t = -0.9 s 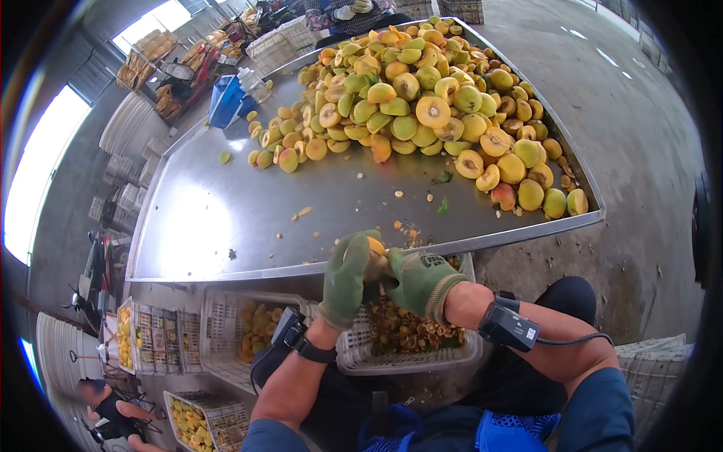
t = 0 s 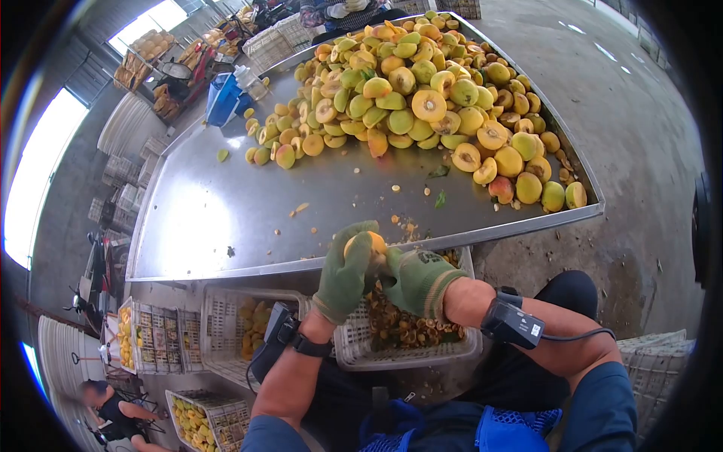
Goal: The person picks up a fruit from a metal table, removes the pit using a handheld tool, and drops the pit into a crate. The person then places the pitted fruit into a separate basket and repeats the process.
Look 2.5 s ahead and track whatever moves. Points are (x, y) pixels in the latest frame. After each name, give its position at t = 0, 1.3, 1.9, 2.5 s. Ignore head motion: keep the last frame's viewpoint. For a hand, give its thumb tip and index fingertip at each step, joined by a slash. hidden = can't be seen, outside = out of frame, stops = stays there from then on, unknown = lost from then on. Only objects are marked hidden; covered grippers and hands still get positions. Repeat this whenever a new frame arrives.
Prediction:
yellow peach half: (366, 245) (367, 249) (368, 249) (379, 253)
left hand: (363, 237)/(374, 232) (370, 243)/(378, 230) (378, 242)/(379, 226) (359, 242)/(382, 232)
right hand: (385, 282)/(390, 270) (379, 295)/(382, 298) (381, 293)/(384, 295) (383, 298)/(394, 311)

